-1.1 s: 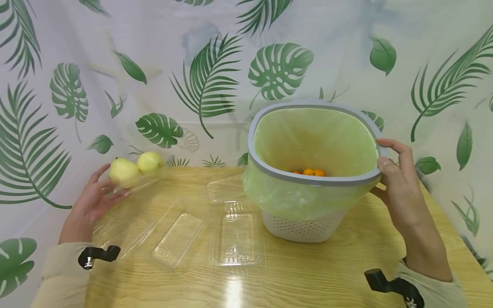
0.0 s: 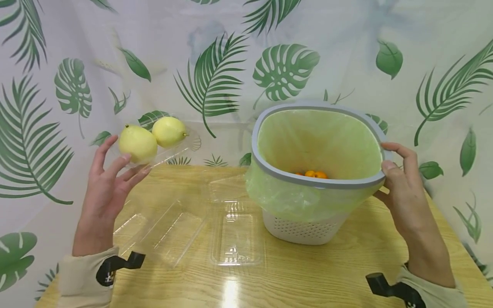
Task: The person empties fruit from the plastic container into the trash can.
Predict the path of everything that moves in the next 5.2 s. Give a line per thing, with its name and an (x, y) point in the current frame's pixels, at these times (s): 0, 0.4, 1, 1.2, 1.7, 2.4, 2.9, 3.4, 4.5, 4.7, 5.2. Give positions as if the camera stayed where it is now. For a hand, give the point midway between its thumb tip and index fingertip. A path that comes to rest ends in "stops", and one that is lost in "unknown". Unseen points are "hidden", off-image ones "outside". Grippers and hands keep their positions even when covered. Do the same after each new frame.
clear plastic tray: (158, 151) (168, 138) (197, 120) (211, 115) (245, 107) (259, 107) (261, 107) (264, 102) (262, 100) (235, 103) (170, 125)
yellow pear: (138, 144) (148, 133) (179, 114) (194, 111) (240, 115) (261, 125) (264, 125) (268, 125) (295, 169) stops
yellow pear: (169, 132) (182, 121) (215, 104) (229, 100) (272, 104) (283, 107) (283, 108) (283, 106) hidden hidden hidden
left hand: (143, 146) (150, 137) (178, 120) (191, 116) (232, 115) (261, 129) (265, 132) (270, 133) (269, 133) (245, 129) (177, 140)

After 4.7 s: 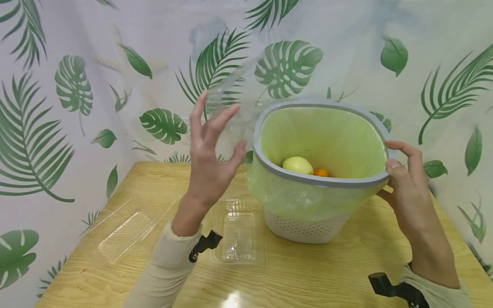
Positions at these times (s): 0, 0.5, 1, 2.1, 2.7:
clear plastic tray: (237, 101) (172, 123) (155, 130) (163, 184) (164, 186)
left hand: (247, 127) (179, 138) (152, 141) (157, 164) unknown

